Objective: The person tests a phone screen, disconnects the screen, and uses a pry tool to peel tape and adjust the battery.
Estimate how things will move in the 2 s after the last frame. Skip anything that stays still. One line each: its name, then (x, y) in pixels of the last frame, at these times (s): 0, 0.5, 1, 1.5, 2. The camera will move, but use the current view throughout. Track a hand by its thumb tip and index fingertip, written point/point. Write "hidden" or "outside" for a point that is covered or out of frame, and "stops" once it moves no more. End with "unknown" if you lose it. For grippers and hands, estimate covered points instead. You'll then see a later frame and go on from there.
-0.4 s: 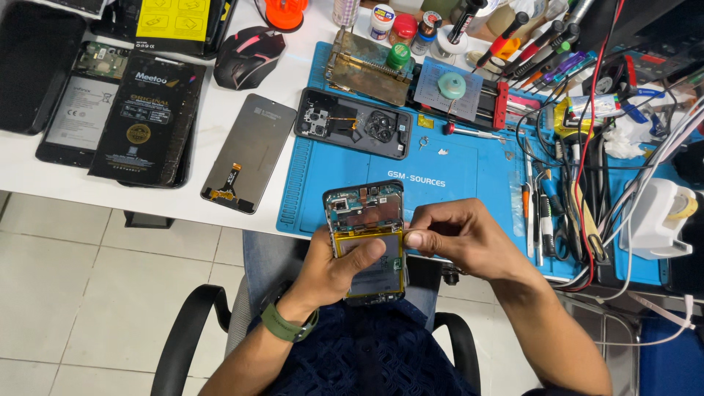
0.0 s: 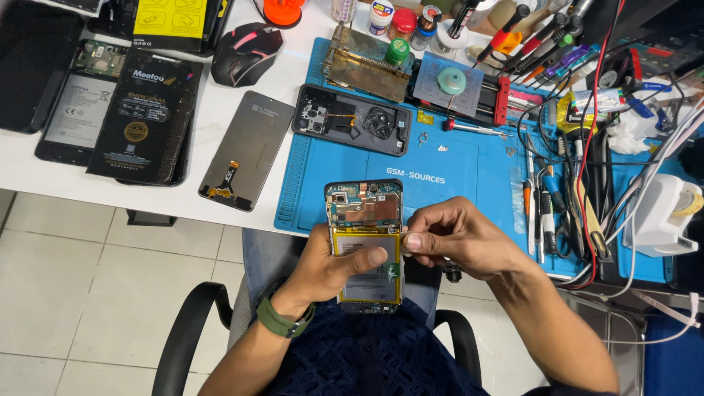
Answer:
opened smartphone with exposed battery: (366, 246) (373, 199) (386, 196) (385, 197) (387, 191)
left hand: (353, 209)/(350, 223) (394, 198)/(371, 192) (377, 215)/(385, 180) (373, 210)/(374, 184) (371, 212)/(373, 177)
right hand: (404, 250)/(418, 263) (405, 189)/(408, 194) (413, 188)/(414, 191) (397, 180)/(388, 188) (469, 152)/(467, 162)

